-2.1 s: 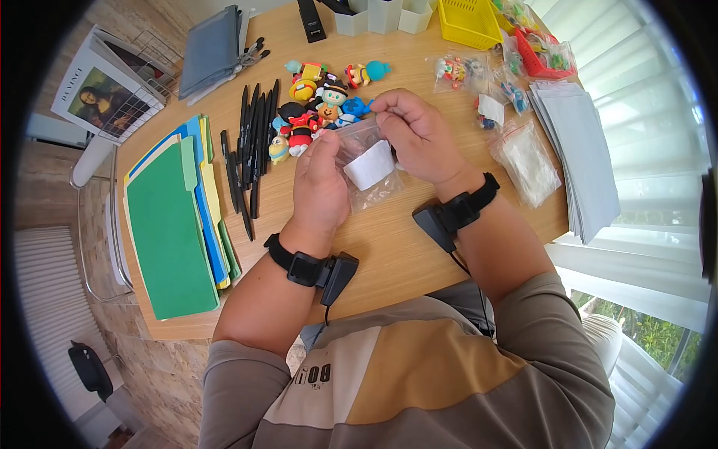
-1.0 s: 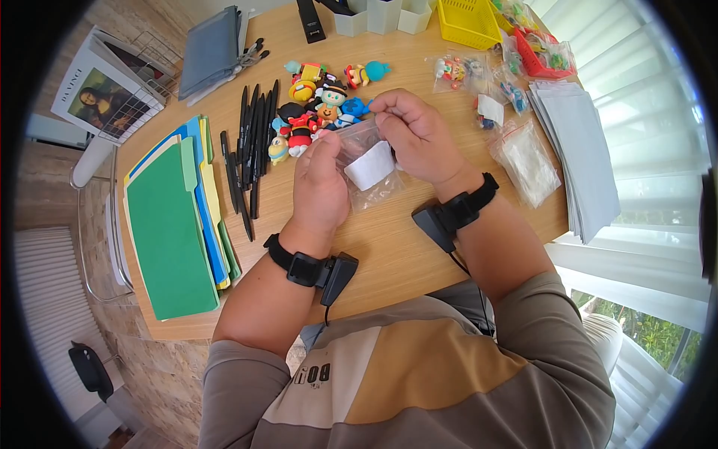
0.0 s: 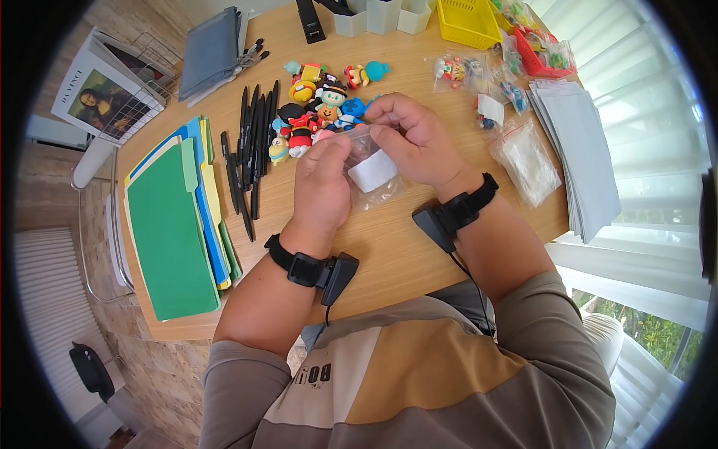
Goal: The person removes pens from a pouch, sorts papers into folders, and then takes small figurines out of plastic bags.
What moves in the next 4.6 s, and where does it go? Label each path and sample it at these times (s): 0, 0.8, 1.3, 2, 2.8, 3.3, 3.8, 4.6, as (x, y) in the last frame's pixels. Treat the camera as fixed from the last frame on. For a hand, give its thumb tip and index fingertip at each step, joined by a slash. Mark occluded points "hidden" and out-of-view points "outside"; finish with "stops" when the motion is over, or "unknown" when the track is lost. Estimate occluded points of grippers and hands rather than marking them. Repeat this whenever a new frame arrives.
clear zip bag with white label: (371, 168) (373, 170) (377, 170) (378, 169) (369, 163) (373, 154) stops
left hand: (338, 135)/(358, 137) (331, 137)/(348, 134) (344, 146)/(343, 144) (349, 144)/(344, 145) (325, 134)/(334, 136) stops
right hand: (372, 132)/(368, 118) (378, 135)/(367, 121) (381, 135)/(368, 118) (379, 128)/(372, 112) (383, 124)/(373, 112) (391, 110)/(383, 98) (390, 111)/(384, 97) (387, 115)/(379, 105)

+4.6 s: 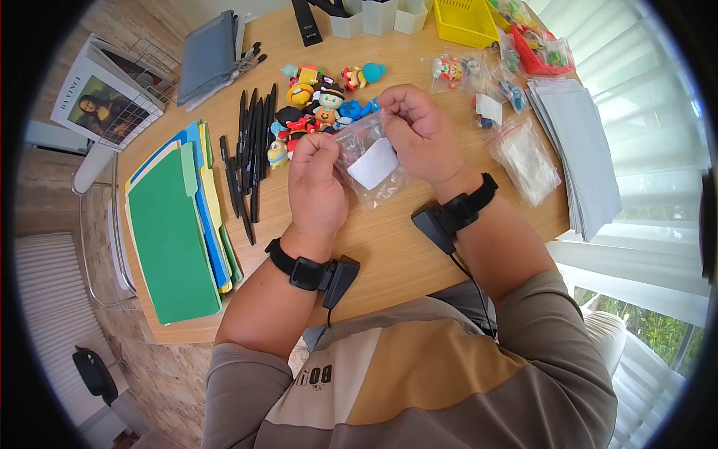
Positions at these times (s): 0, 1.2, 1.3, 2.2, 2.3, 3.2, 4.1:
clear zip bag with white label: (370, 161) (370, 175) (373, 176) (367, 182) (367, 184) (371, 178) (365, 174)
left hand: (327, 144)/(331, 141) (339, 144)/(347, 146) (344, 149)/(349, 143) (345, 150)/(349, 148) (344, 152)/(348, 147) (336, 147)/(345, 139) (326, 139)/(337, 141)
right hand: (384, 117)/(376, 106) (368, 144)/(373, 153) (369, 139)/(372, 148) (359, 166)/(359, 156) (358, 171)/(358, 154) (361, 151)/(364, 143) (371, 123)/(371, 118)

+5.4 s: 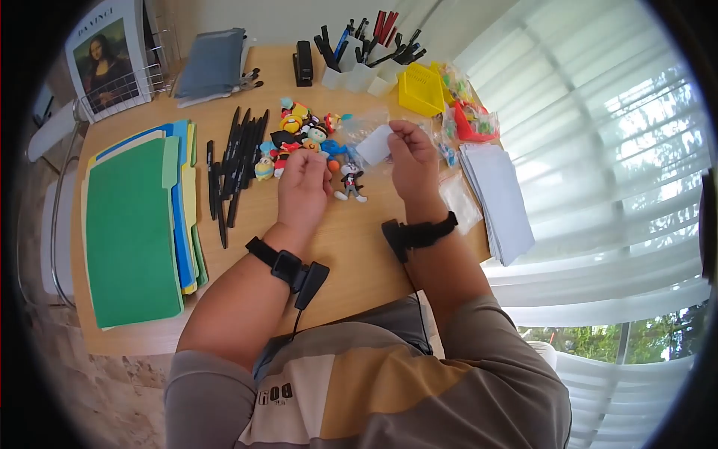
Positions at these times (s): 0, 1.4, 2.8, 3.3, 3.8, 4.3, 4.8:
clear zip bag with white label: (370, 140) (450, 201) (450, 187) hidden hidden hidden hidden
clear zip bag with white label: (429, 164) (429, 164) (429, 164) (384, 154) (333, 146) (331, 160) (335, 170)
yellow and blue figurine with red cap: (425, 171) (425, 171) (425, 171) (382, 162) (330, 153) (329, 165) (331, 176)
left hand: (322, 154)/(324, 163) (332, 160)/(336, 168) (338, 162)/(336, 172) (339, 163)/(337, 174) (341, 162)/(334, 148) (348, 168)/(333, 141) (349, 183)/(347, 154)
right hand: (389, 135)/(387, 126) (466, 199)/(469, 193) (446, 184)/(458, 174) (401, 184)/(410, 174) (347, 158)/(350, 133) (358, 162)/(359, 159) (362, 159)/(364, 143)

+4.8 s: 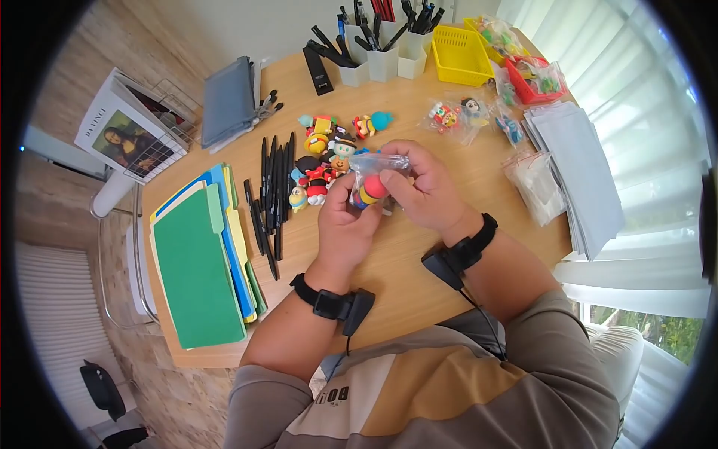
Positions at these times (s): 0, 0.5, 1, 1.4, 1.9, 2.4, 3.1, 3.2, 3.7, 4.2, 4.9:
clear zip bag with white label: (376, 180) (368, 179) (362, 184) (352, 180) (360, 174) (350, 182) (384, 168) (381, 173) (372, 188) (369, 169) (552, 174)
yellow and blue figurine with red cap: (369, 191) (364, 185) (357, 188) (350, 179) (358, 173) hidden hidden hidden hidden hidden hidden
left hand: (380, 203)/(370, 172) (374, 199)/(359, 170) (351, 193)/(341, 171) (337, 185)/(336, 183) (342, 188)/(351, 184) (341, 202)/(353, 195) (377, 203)/(377, 190) (381, 198)/(378, 188) (343, 183)/(363, 177) (329, 185)/(350, 181) (335, 182)/(354, 185)
right hand: (385, 177)/(384, 156) (395, 174)/(389, 159) (388, 175)/(379, 175) (379, 197)/(366, 173) (381, 175)/(379, 149) (390, 161)/(397, 140) (399, 167)/(403, 125) (396, 171)/(393, 130) (382, 176)/(378, 154) (387, 171)/(382, 153) (574, 190)/(574, 180)

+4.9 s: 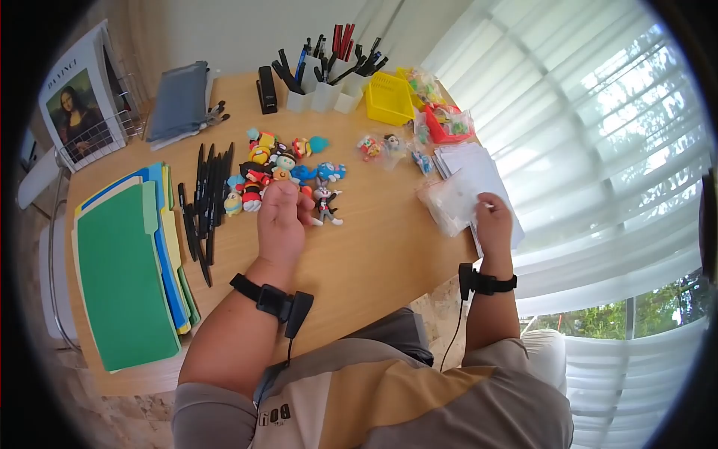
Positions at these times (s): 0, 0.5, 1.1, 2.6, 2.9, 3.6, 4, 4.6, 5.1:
clear zip bag with white label: (457, 199) (438, 201) (440, 201) hidden hidden hidden hidden hidden hidden
yellow and blue figurine with red cap: hidden (306, 196) hidden hidden (272, 192) hidden hidden hidden hidden
small clear zip bag: (370, 147) (370, 147) (370, 147) (363, 140) (337, 177) (319, 194) (305, 200) (304, 214) (309, 218)
red, yellow and white figurine: (370, 147) (370, 147) (370, 147) (357, 145) (334, 189) (320, 209) (311, 214) (306, 227) (308, 227)
left hand: (286, 185)/(300, 191) (286, 185)/(301, 195) (289, 185)/(302, 196) (293, 183)/(306, 199) (307, 188)/(317, 194) (324, 193)/(326, 190) (300, 196)/(308, 194) (295, 195)/(304, 188) (294, 192)/(305, 192)
right hand: (478, 204)/(478, 197) (446, 204)/(448, 197) (456, 198)/(456, 192) (370, 137)/(362, 131) (364, 156)/(362, 145) (335, 180)/(335, 171) (333, 189)/(331, 183) (325, 192)/(321, 186) (326, 188)/(319, 193)

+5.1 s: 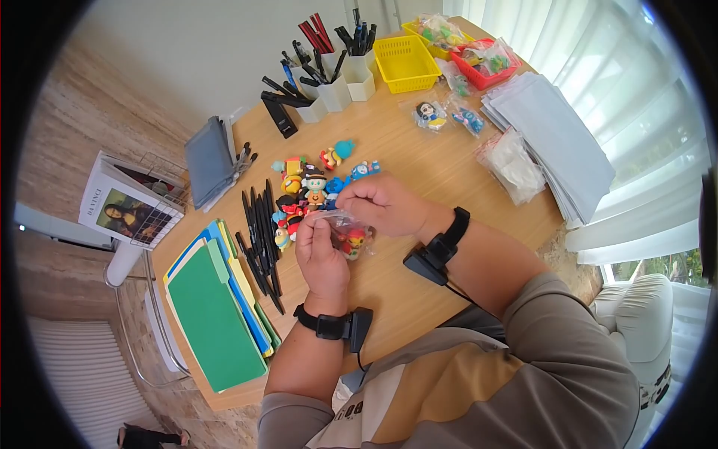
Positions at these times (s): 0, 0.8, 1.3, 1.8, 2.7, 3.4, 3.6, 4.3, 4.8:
small clear zip bag: (351, 233) (346, 228) (346, 230) (348, 234) (345, 230) (341, 228) (342, 225) (361, 194) (346, 198)
red, yellow and white figurine: (353, 241) (351, 242) (350, 242) hidden hidden (348, 242) (352, 235) (364, 211) (350, 215)
left hand: (319, 220)/(331, 216) (330, 220)/(331, 216) (343, 226)/(344, 225) (339, 227)/(343, 225) (337, 227)/(344, 226) (328, 228)/(335, 231) (327, 221)/(335, 220) (360, 227)/(363, 221) (361, 226)/(362, 218)
right hand: (347, 207)/(344, 212) (346, 216)/(340, 211) (346, 218)/(343, 217) (346, 227)/(345, 225) (348, 230)/(350, 226) (347, 220)/(343, 221) (352, 234)/(359, 228) (361, 164)/(354, 167) (344, 186)/(349, 182)

